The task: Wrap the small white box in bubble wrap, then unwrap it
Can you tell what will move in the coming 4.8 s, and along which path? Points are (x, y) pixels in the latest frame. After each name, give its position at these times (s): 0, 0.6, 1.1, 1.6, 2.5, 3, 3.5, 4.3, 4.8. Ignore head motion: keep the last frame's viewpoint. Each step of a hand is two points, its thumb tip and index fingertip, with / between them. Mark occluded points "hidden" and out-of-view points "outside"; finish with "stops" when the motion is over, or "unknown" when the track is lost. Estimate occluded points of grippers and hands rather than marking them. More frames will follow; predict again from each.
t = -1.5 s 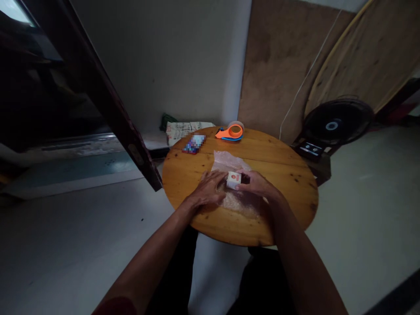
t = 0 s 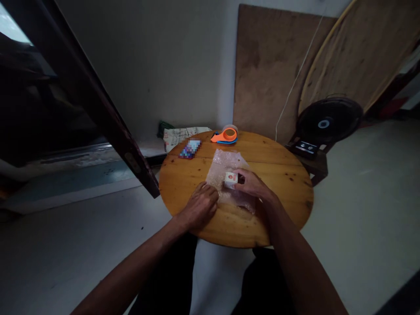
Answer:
left hand: (215, 201)/(217, 203) (220, 204)/(223, 201) (223, 205)/(222, 206) (220, 194)/(222, 197) (233, 176)/(231, 176) (234, 179)/(231, 178) (233, 178)/(230, 179) (225, 178)/(225, 173) (220, 181)/(211, 171)
right hand: (233, 185)/(231, 177) (233, 185)/(231, 177) (232, 185)/(231, 177) (235, 179)/(233, 170) (239, 177)/(242, 181) (239, 182)/(242, 183) (240, 181)/(242, 183) (233, 182)/(232, 182) (233, 182)/(229, 180)

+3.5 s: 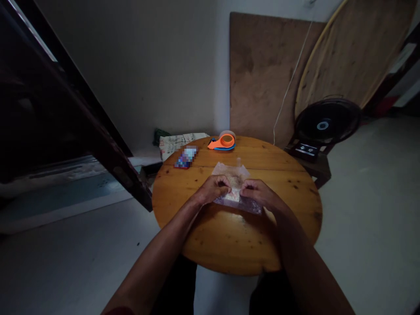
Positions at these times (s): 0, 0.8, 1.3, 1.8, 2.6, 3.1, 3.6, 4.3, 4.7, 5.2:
small white box: (233, 195) (228, 194) (231, 195) (230, 197) (236, 198) (235, 197) (240, 200) (242, 200) (237, 200) (232, 199)
left hand: (233, 191)/(230, 191) (224, 191)/(223, 184) (219, 193)/(209, 181) (221, 190)/(216, 192) (229, 198)/(231, 201) (230, 195)/(234, 197) (233, 196)/(237, 195) (235, 197)/(237, 196) (234, 197)/(238, 197) (222, 192)/(228, 183)
right hand: (241, 193)/(243, 195) (233, 194)/(231, 194) (233, 195)/(228, 192) (233, 195)/(228, 192) (240, 193)/(236, 191) (237, 189)/(237, 189) (250, 198)/(255, 202) (251, 196)/(253, 192) (238, 187)/(246, 177) (240, 198)/(237, 182)

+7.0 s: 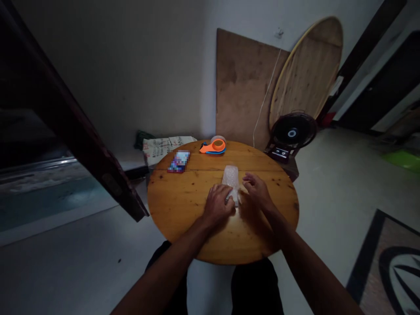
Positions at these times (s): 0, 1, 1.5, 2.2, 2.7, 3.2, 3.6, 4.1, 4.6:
sheet of bubble wrap: (231, 186) (231, 184) (230, 185) (229, 197) stops
left hand: (230, 198)/(234, 191) (230, 198)/(234, 191) (229, 196)/(223, 180) (227, 196)/(228, 189) (227, 198)/(228, 194) (227, 205)/(230, 194) (228, 198)/(228, 197) (232, 203)/(233, 189) (230, 199)/(231, 192)
right hand: (243, 182)/(241, 177) (230, 177)/(231, 176) (230, 185)/(231, 184) (238, 202)/(228, 194) (237, 204)/(228, 197) (237, 204)/(227, 197) (235, 199)/(233, 199) (234, 193)/(230, 193) (232, 198)/(228, 191)

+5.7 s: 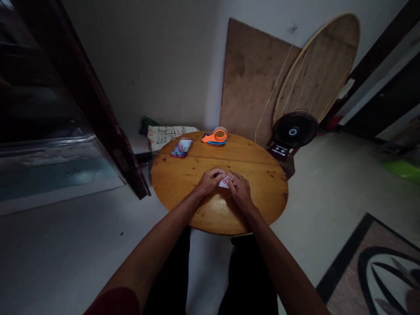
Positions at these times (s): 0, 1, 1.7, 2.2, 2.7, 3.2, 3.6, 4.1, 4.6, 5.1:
left hand: (226, 176)/(226, 176) (223, 171)/(223, 175) (223, 175)/(224, 173) (224, 176)/(225, 174) (224, 176)/(225, 175) (223, 174)/(225, 170) (224, 175)/(224, 170) (224, 176)/(223, 167) stops
right hand: (228, 180)/(225, 175) (226, 183)/(223, 177) (236, 181)/(235, 172) (231, 172)/(228, 171) (227, 174)/(224, 174) (227, 182)/(223, 178) (227, 183)/(223, 181) (231, 183)/(230, 177) (228, 184)/(225, 178) (228, 185)/(228, 173)

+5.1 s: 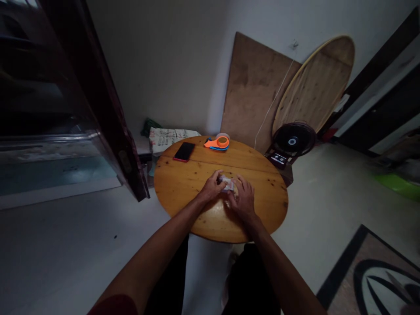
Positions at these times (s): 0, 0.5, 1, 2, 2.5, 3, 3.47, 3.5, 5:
left hand: (226, 183)/(224, 171) (225, 183)/(224, 171) (224, 182)/(229, 180) (226, 186)/(231, 182) (225, 185)/(230, 183) (225, 185)/(229, 184) (226, 186)/(229, 185) (225, 186)/(229, 185) (223, 185)/(224, 183)

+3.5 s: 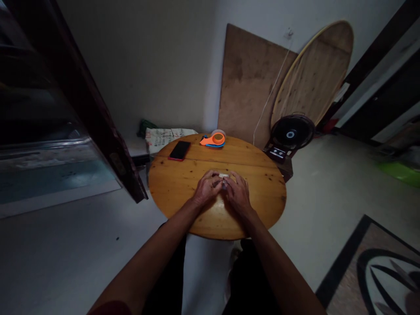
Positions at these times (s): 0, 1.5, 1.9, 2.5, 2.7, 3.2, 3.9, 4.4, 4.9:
left hand: (221, 183)/(225, 182) (218, 182)/(220, 180) (219, 184)/(221, 176) (218, 185)/(222, 179) (218, 183)/(221, 179) (218, 184)/(221, 180) (205, 174)/(207, 174) (215, 182)/(210, 166) (220, 183)/(212, 165)
right hand: (227, 184)/(224, 178) (226, 186)/(230, 171) (225, 187)/(229, 171) (225, 187)/(229, 171) (226, 186)/(227, 173) (226, 187)/(225, 177) (232, 183)/(233, 175) (225, 187)/(230, 171) (228, 185)/(232, 172)

